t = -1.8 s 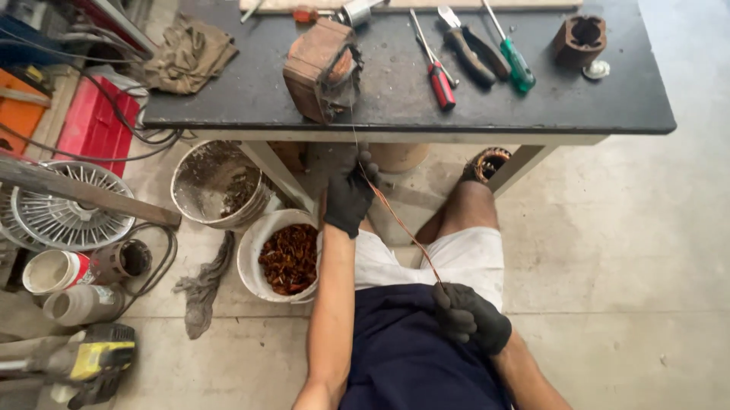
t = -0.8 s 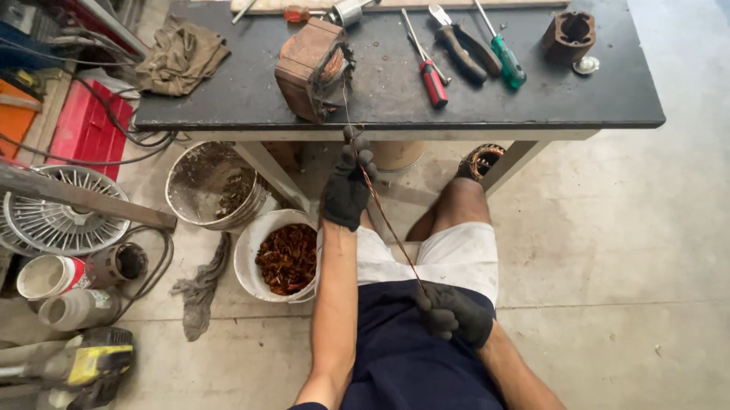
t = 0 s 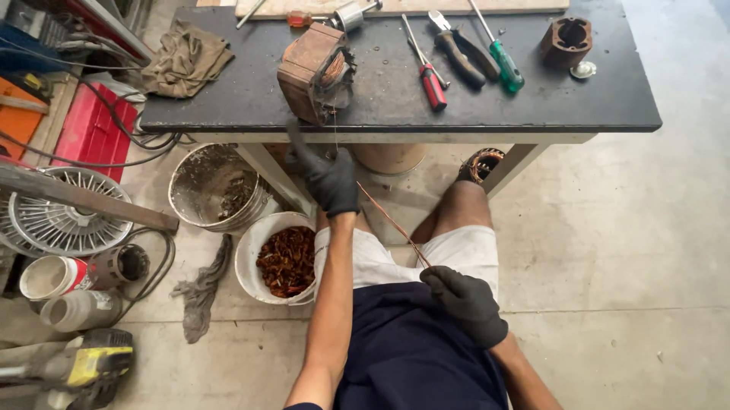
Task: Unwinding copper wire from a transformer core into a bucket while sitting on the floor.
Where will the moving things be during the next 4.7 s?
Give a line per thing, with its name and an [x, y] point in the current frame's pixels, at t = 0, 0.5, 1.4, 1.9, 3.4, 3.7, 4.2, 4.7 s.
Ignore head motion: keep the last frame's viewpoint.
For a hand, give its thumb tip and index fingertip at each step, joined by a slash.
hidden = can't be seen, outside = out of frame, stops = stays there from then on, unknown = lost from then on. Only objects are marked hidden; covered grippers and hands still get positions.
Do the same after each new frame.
twisted copper wire bundle: [388, 218] [386, 219] [398, 245] [409, 245] [396, 227] [395, 218] stops
left hand: [338, 154]/[311, 132] [336, 159]/[355, 146] [360, 142]/[360, 150] [363, 141]/[372, 144] [344, 140]/[359, 142] [344, 146]/[339, 159] [339, 141]/[358, 140] [339, 131]/[347, 138]
right hand: [432, 283]/[428, 274] [437, 294]/[429, 305] [463, 284]/[413, 300] [457, 297]/[426, 310] [453, 298]/[464, 318] [442, 281]/[452, 287] [443, 301]/[451, 322] [437, 295]/[452, 308]

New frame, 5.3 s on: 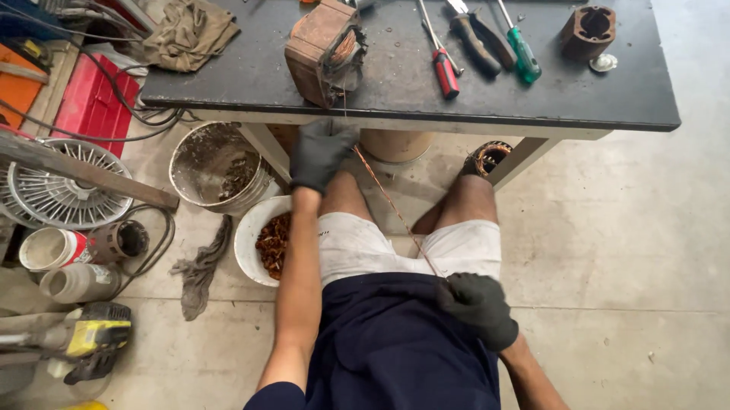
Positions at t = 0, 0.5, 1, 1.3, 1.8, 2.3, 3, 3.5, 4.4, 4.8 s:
twisted copper wire bundle: [396, 210] [394, 209] [397, 206] [395, 202] [403, 203] [401, 207] [403, 207] stops
left hand: [353, 131]/[347, 138] [337, 120]/[359, 117] [344, 118]/[347, 128] [339, 117]/[354, 112] [351, 130]/[345, 129] [352, 119]/[366, 117] [350, 131]/[370, 122] [362, 132]/[364, 125] [355, 139]/[364, 138] [358, 137]/[358, 137]
right hand: [442, 287]/[454, 297] [442, 294]/[449, 308] [441, 283]/[450, 293] [447, 284]/[453, 302] [452, 275]/[464, 286] [443, 298]/[454, 311] [451, 290]/[452, 305] [451, 290]/[452, 303] [456, 293]/[459, 307] [445, 290]/[452, 296]

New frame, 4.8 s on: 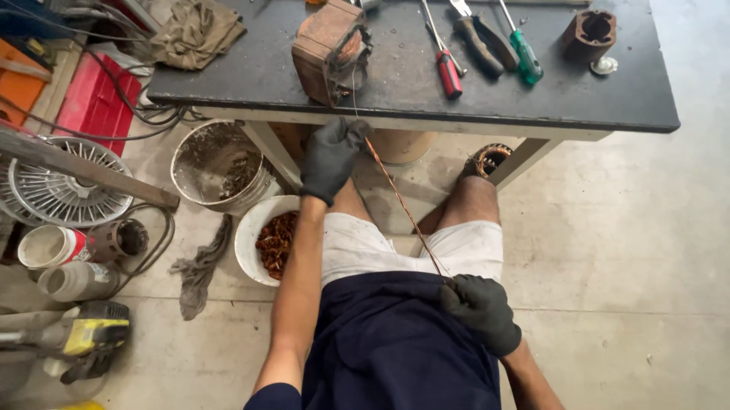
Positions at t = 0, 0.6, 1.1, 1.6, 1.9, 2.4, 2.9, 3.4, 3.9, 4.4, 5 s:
twisted copper wire bundle: [407, 211] [410, 206] [420, 207] [412, 212] [415, 203] [421, 214] [417, 212] [411, 199] [422, 200] [420, 197] [420, 206]
left hand: [360, 136]/[360, 135] [354, 115]/[361, 120] [361, 118]/[366, 124] [367, 123]/[366, 135] [360, 119]/[362, 131] [361, 123]/[364, 134] [365, 126]/[366, 138] [358, 116]/[361, 126] [358, 124]/[360, 131] [360, 120]/[364, 135] [356, 121]/[359, 131]
right hand: [446, 290]/[453, 296] [490, 268]/[451, 288] [501, 271]/[491, 303] [449, 294]/[459, 301] [458, 279]/[463, 281] [498, 275]/[456, 296] [458, 283]/[482, 298] [486, 262]/[446, 288] [493, 260]/[495, 288] [466, 260]/[476, 275] [488, 264]/[483, 293]

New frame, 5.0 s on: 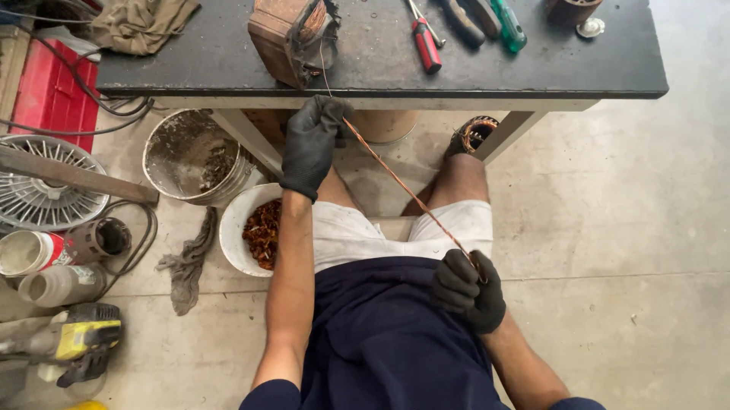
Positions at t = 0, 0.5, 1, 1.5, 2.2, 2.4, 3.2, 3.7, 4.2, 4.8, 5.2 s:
twisted copper wire bundle: [409, 192] [404, 186] [401, 173] [418, 174] [414, 184] [422, 181] [411, 196] [405, 189] [402, 175] [396, 188] [407, 180]
left hand: [338, 105]/[342, 116] [339, 99]/[341, 114] [391, 179]/[398, 167] [436, 184]/[444, 188] [432, 203]/[442, 202] [402, 172]/[407, 170] [356, 99]/[368, 108] [354, 102]/[356, 118] [353, 100]/[356, 110] [352, 103]/[352, 117] [344, 100]/[348, 115]
right hand: [481, 249]/[477, 278] [444, 251]/[452, 259] [469, 243]/[459, 253] [478, 254]/[472, 239] [484, 263]/[485, 292] [490, 263]/[493, 291] [476, 263]/[482, 291] [458, 243]/[458, 241] [469, 234]/[461, 230] [450, 258]/[454, 257] [486, 237]/[472, 231]

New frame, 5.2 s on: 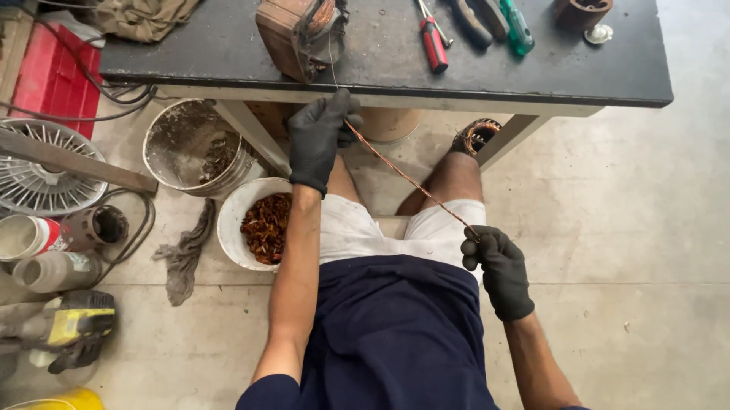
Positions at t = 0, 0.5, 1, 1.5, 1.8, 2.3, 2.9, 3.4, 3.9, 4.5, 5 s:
twisted copper wire bundle: [406, 177] [405, 185] [398, 184] [388, 182] [389, 185] [399, 179] [389, 168] [383, 171] [391, 167] [370, 149] [366, 153]
left hand: [346, 94]/[350, 109] [336, 99]/[342, 109] [334, 94]/[343, 104] [333, 92]/[342, 101] [331, 101]/[346, 100] [353, 138]/[358, 126] [367, 149]/[375, 143] [356, 140]/[370, 138] [359, 135]/[374, 137] [358, 137]/[370, 136] [353, 126]/[372, 127]
right hand: [484, 236]/[470, 230] [478, 275]/[482, 243] [486, 260]/[475, 260] [442, 260]/[432, 230] [451, 253]/[447, 233] [457, 204]/[462, 178] [411, 161]/[404, 169] [403, 153]/[394, 170] [402, 157]/[399, 179] [381, 166]/[382, 184] [369, 169]/[377, 180]

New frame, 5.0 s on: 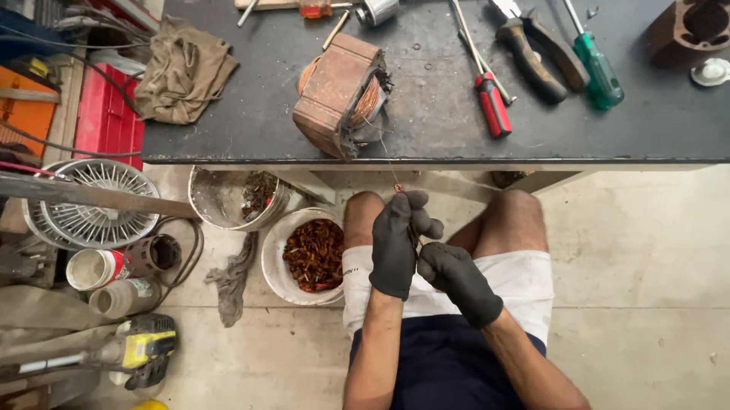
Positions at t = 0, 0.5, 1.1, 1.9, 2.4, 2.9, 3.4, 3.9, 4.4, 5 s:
twisted copper wire bundle: [416, 233] [416, 234] [418, 237] [421, 230] [428, 227] [433, 224] stops
left hand: [400, 201]/[421, 198] [397, 201]/[417, 203] [399, 200]/[422, 205] [394, 196]/[410, 197] [406, 192]/[420, 191] [408, 195]/[422, 198] [416, 195]/[426, 192] [411, 193]/[422, 193] [406, 193]/[419, 195] [403, 189]/[418, 193]
right hand: [421, 254]/[431, 269] [431, 258]/[425, 278] [429, 260]/[422, 250] [453, 259]/[451, 271] [447, 257]/[441, 255] [454, 258]/[439, 266] [461, 251]/[478, 284] [460, 241]/[478, 273] [459, 251]/[478, 273] [459, 243]/[477, 279]

